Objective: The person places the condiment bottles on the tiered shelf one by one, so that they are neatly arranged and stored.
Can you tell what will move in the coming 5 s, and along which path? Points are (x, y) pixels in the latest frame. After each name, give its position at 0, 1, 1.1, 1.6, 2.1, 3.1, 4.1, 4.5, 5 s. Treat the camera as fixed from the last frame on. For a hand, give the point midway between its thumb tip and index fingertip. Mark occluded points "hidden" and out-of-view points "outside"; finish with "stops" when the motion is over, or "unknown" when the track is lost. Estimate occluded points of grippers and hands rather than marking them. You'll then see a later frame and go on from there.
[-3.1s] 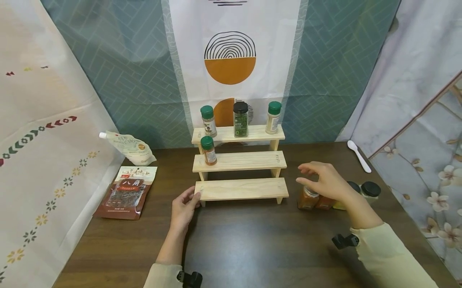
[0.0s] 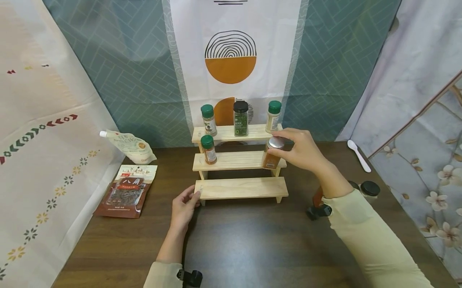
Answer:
silver-lidded jar of brown spice: (273, 154) (245, 149) stops
black-lidded jar of red spice: (319, 198) (319, 198) (319, 198) (319, 198) (319, 198) (319, 198) (319, 198) (319, 198) (334, 194)
right hand: (269, 144) (238, 139) (236, 139) (235, 140) (247, 142) (280, 160) (308, 173) (318, 177) (323, 188)

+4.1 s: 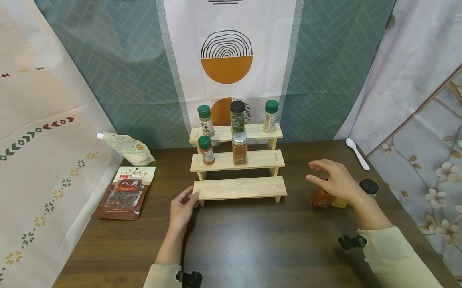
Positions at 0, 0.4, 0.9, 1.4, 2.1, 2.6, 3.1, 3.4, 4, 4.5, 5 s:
black-lidded jar of red spice: (322, 198) (322, 198) (326, 194) (324, 194) (315, 177) (306, 162) (291, 151) (282, 148) (274, 148) stops
right hand: (306, 172) (316, 176) (321, 187) (322, 188) (314, 172) (305, 155) (290, 144) (280, 140) (270, 139) (273, 136) (289, 146)

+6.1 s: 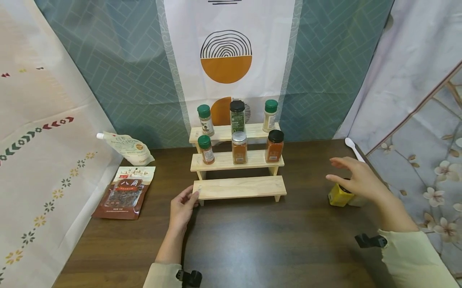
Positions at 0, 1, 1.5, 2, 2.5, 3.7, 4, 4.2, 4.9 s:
black-lidded jar of yellow spice: (340, 194) (339, 192) (330, 187) (316, 181) (298, 179) (257, 180) (248, 179) (243, 179) (226, 179)
right hand: (328, 170) (340, 186) (331, 181) (317, 175) (297, 172) (252, 173) (242, 173) (236, 172) (217, 172)

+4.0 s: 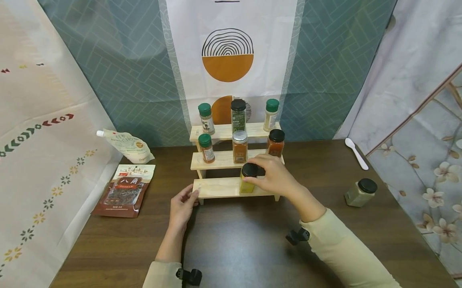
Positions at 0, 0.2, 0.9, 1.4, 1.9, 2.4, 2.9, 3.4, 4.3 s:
black-lidded jar of yellow spice: (248, 178) (243, 178) (226, 178) stops
right hand: (242, 172) (236, 171) (218, 171) (221, 173) (242, 172) (267, 171) (288, 169) (311, 171) (350, 176)

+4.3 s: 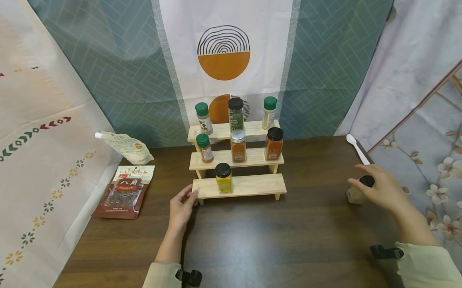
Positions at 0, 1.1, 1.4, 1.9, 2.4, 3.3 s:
black-lidded jar of gray-green spice: (359, 190) (356, 191) (341, 186) (317, 182) (300, 177) (261, 176)
right hand: (351, 174) (355, 184) (341, 180) (316, 174) (298, 169) (257, 169)

